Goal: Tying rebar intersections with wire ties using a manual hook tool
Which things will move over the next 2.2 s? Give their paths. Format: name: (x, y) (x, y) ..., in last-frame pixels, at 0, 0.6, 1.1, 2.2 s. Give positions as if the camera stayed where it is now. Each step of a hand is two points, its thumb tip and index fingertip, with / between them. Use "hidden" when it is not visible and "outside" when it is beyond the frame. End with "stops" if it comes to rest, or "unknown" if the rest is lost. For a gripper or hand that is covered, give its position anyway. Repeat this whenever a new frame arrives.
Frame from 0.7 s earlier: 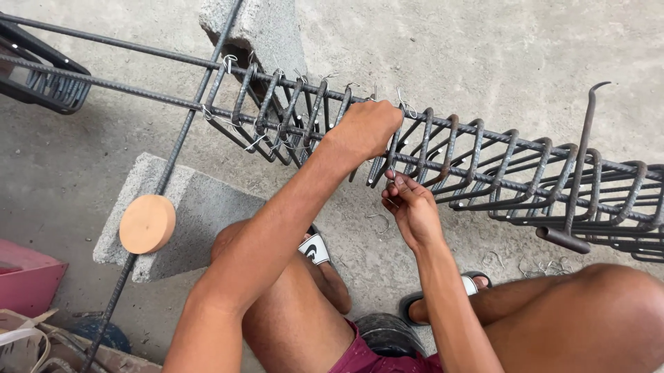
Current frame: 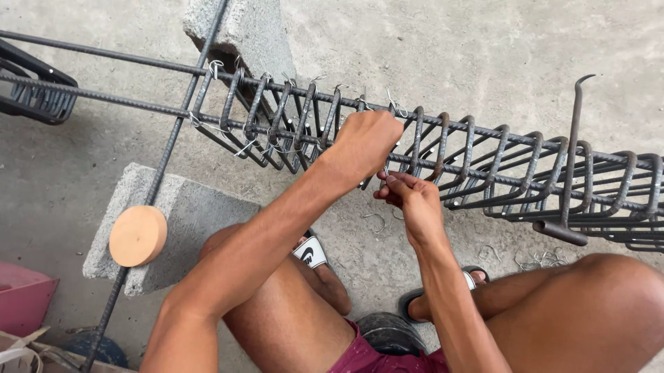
left hand: (371, 141)/(379, 145) (381, 156)/(386, 161) (371, 154)/(373, 154) (390, 156)/(361, 143)
right hand: (389, 178)/(381, 173) (401, 176)/(389, 177) (408, 164)/(394, 180) (349, 291)/(345, 276)

